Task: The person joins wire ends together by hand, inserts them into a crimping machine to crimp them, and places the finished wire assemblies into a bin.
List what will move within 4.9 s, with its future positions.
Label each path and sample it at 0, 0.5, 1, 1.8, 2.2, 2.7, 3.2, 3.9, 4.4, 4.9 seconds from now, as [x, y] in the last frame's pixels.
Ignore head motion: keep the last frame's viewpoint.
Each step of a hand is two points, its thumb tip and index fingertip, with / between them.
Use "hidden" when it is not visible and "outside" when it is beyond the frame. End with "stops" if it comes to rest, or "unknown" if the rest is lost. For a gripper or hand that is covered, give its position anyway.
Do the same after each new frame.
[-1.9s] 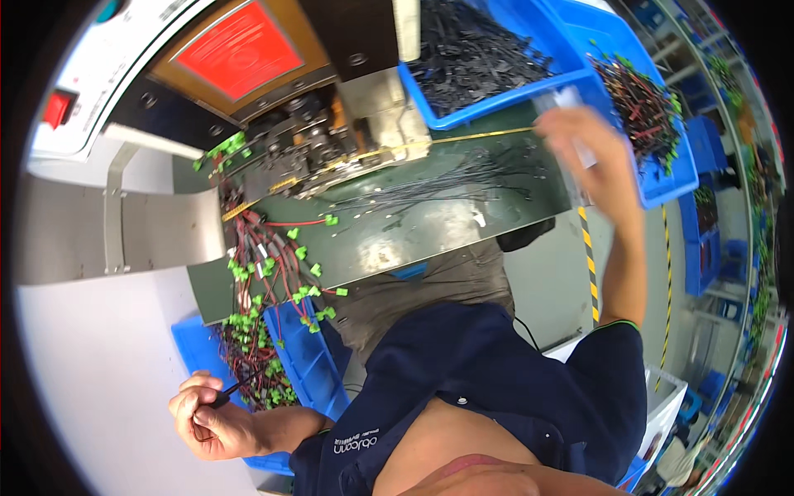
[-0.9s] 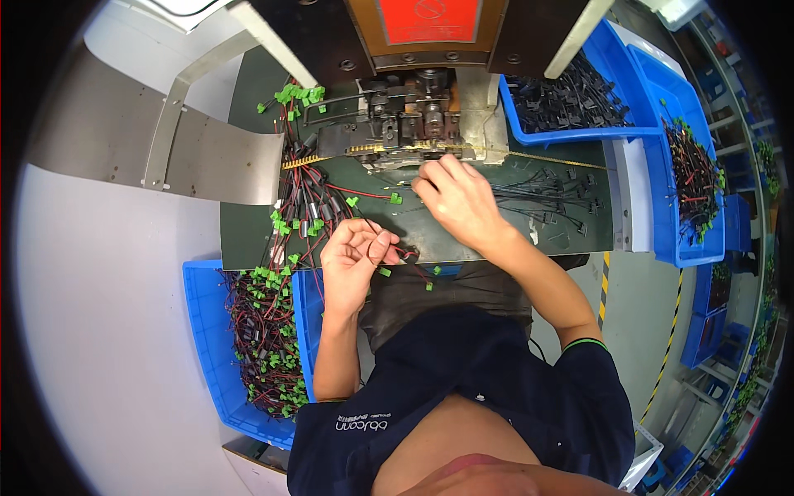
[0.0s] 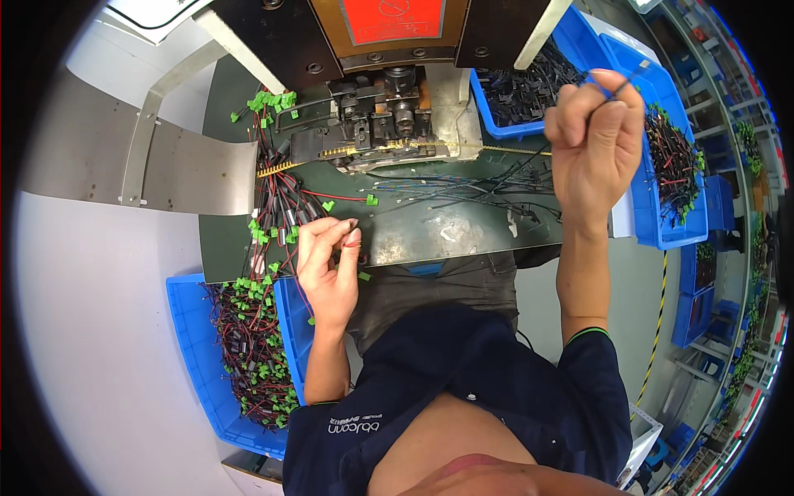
red and black wire harness with ferrite core and green connectors: [356, 252] [369, 268] [393, 265] [392, 266] [395, 263] [397, 264] [396, 259] [398, 265] [403, 263] [420, 263]
thin black lead wire with black plug: [553, 140] [592, 135] [414, 251] [408, 255] [408, 254] [412, 252] [403, 253] [404, 257] [409, 260] [423, 264]
left hand: [356, 236]/[353, 227] [339, 243]/[338, 237] [381, 250]/[379, 238] [376, 246]/[374, 234] [381, 245]/[379, 237] [381, 247]/[379, 239] [378, 246]/[377, 238] [367, 238]/[367, 238] [381, 241]/[383, 229] [374, 238]/[380, 219]
right hand: [619, 107]/[598, 79] [623, 104]/[606, 79] [404, 247]/[399, 240] [397, 249]/[395, 243] [396, 246]/[397, 239] [395, 245]/[398, 239] [391, 235]/[386, 234] [388, 247]/[385, 242] [398, 243]/[395, 242] [404, 236]/[396, 237]

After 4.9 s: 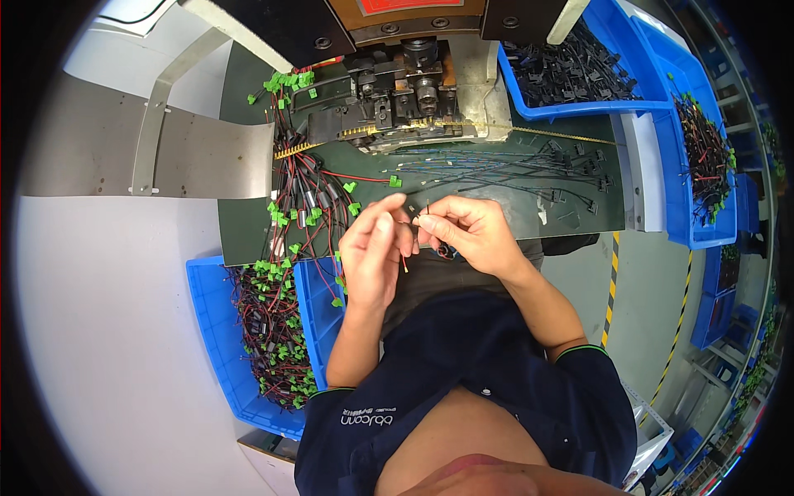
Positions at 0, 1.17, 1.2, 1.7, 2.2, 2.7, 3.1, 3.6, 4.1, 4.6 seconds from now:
left hand: [395, 222]/[401, 203] [414, 221]/[417, 211] [413, 220]/[416, 211] [417, 221]/[422, 211] [418, 220]/[419, 194] [427, 219]/[435, 208] stops

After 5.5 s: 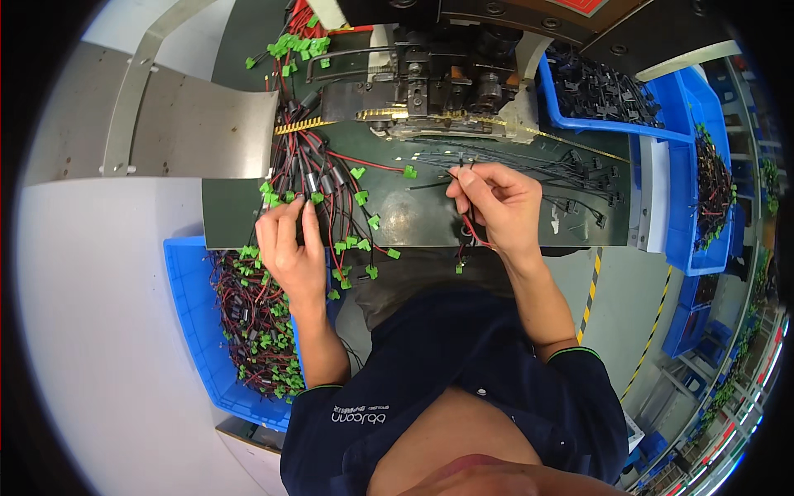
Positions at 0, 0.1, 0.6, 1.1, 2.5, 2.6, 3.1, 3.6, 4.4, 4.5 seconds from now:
red and black wire harness with ferrite core and green connectors: [466, 232] [466, 221] [461, 211] [461, 211] hidden hidden hidden hidden hidden hidden
red and black wire harness with ferrite core and green connectors: hidden hidden hidden hidden [266, 235] [261, 255] [254, 249] [204, 242] [389, 316] [429, 265]
thin black lead wire with black plug: hidden hidden hidden hidden hidden hidden hidden [516, 178] [491, 235] [481, 241]
left hand: [310, 207]/[301, 200] [313, 202]/[302, 191] [319, 191]/[308, 183] [318, 194]/[311, 187] [242, 257]/[230, 253] [243, 274]/[237, 268] [232, 277]/[229, 270] [155, 277]/[154, 262] [343, 293]/[335, 284] [385, 246]/[382, 236]
right hand: [462, 174]/[452, 170] [463, 157]/[453, 154] [466, 134]/[454, 137] [467, 133]/[457, 135] unknown

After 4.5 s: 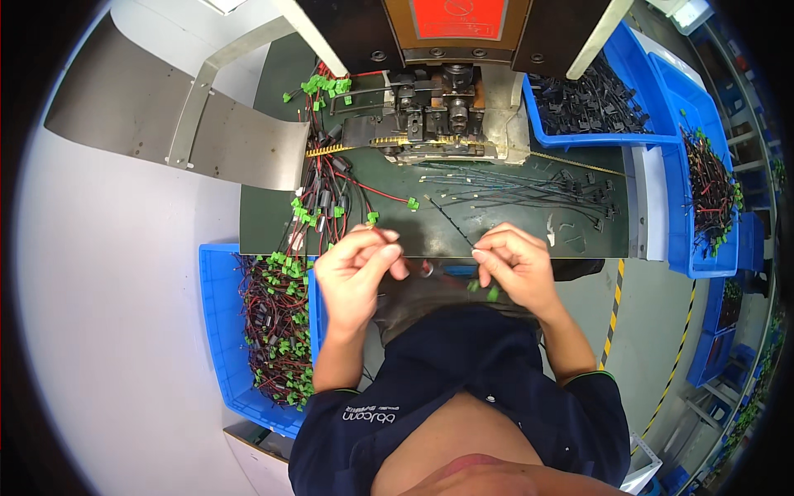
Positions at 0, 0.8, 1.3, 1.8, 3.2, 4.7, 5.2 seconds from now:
red and black wire harness with ferrite core and green connectors: [427, 267] [445, 255] [446, 254] [453, 255] hidden [439, 251] [447, 258]
thin black lead wire with black plug: [478, 250] [462, 234] [467, 232] [471, 234] hidden [469, 262] [470, 259]
left hand: [390, 248]/[387, 239] [421, 229]/[422, 223] [423, 235]/[424, 227] [370, 215]/[384, 218] [450, 290]/[435, 289] [421, 237]/[421, 228] [438, 248]/[435, 239]
right hand: [479, 254]/[479, 251] [439, 242]/[438, 240] [445, 237]/[441, 236] [446, 247]/[446, 245] [484, 270]/[491, 271] [469, 266]/[473, 263] [452, 255]/[455, 245]

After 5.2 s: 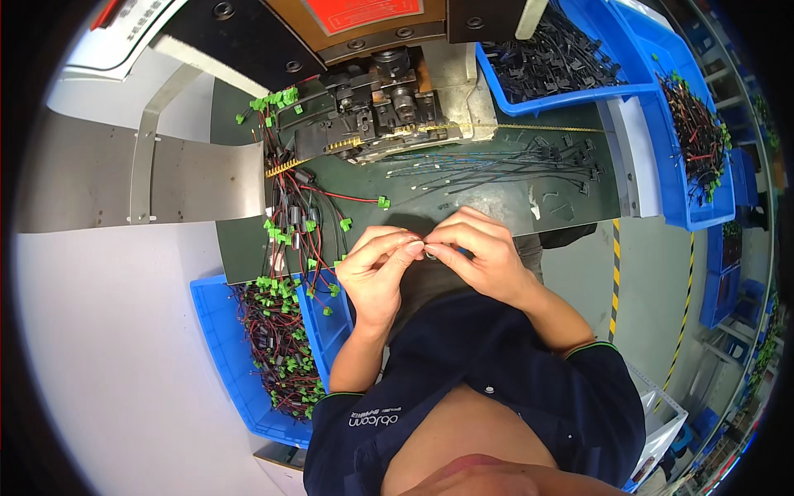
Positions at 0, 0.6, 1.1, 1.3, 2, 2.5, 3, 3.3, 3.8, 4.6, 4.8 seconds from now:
red and black wire harness with ferrite core and green connectors: [428, 254] [422, 252] [416, 251] [417, 253] [431, 255] [437, 239] [432, 211] [431, 209] [430, 209] hidden hidden
thin black lead wire with black plug: [453, 252] [449, 242] [435, 245] [435, 247] [436, 256] [442, 239] [437, 216] [436, 216] [435, 216] hidden hidden
red and black wire harness with ferrite core and green connectors: hidden hidden hidden hidden hidden hidden hidden hidden [294, 224] [258, 335] [246, 382]
left hand: [417, 246]/[412, 237] [411, 244]/[405, 233] [405, 243]/[405, 227] [406, 242]/[406, 227] [407, 240]/[403, 229] [304, 225]/[296, 214] [301, 214]/[290, 205] [301, 215]/[293, 202] [298, 225]/[292, 218] [231, 331]/[190, 280] [250, 396]/[230, 365]
right hand: [433, 250]/[434, 240] [424, 241]/[420, 236] [419, 245]/[414, 240] [419, 245]/[415, 240] [422, 232]/[415, 232] [425, 197]/[417, 198] [424, 144]/[417, 148] stops

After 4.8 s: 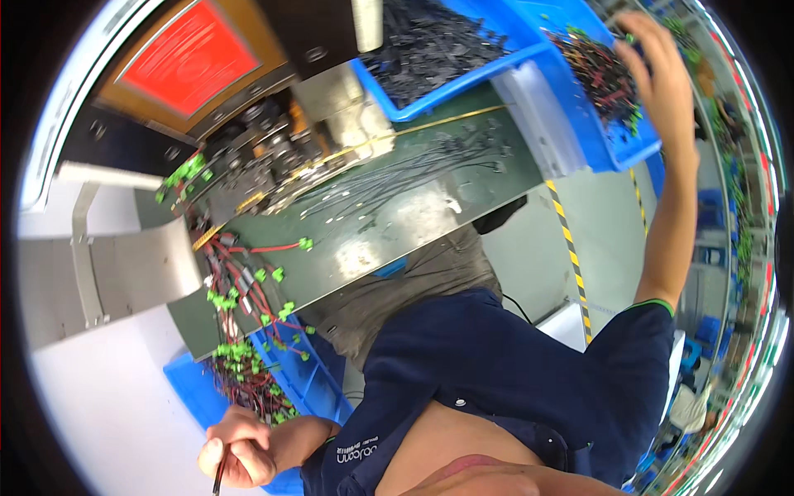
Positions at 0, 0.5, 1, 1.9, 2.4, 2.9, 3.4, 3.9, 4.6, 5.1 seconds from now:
red and black wire harness with ferrite core and green connectors: [231, 449] [352, 297] [339, 275] [346, 278] [345, 280] [343, 278] [347, 280] [349, 279] [352, 245] [350, 242]
thin black lead wire with black plug: hidden [398, 192] [405, 193] [366, 256] [360, 262] [352, 270] [355, 272] [355, 273] [357, 252] [356, 251]
left hand: [240, 461]/[211, 438] [330, 291]/[327, 281] [317, 259]/[312, 253] [310, 268]/[304, 256] [312, 272]/[305, 260] [314, 266]/[306, 260] [317, 265]/[314, 257] [323, 265]/[319, 251] [240, 253]/[228, 241] [235, 250]/[229, 245]
right hand: [618, 43]/[619, 30] [373, 206]/[370, 200] [397, 215]/[399, 210] [345, 242]/[341, 239] [339, 269]/[337, 266] [332, 254]/[332, 261] [331, 265]/[332, 268] [334, 262]/[336, 270] [324, 187]/[322, 208] [320, 174]/[313, 186]

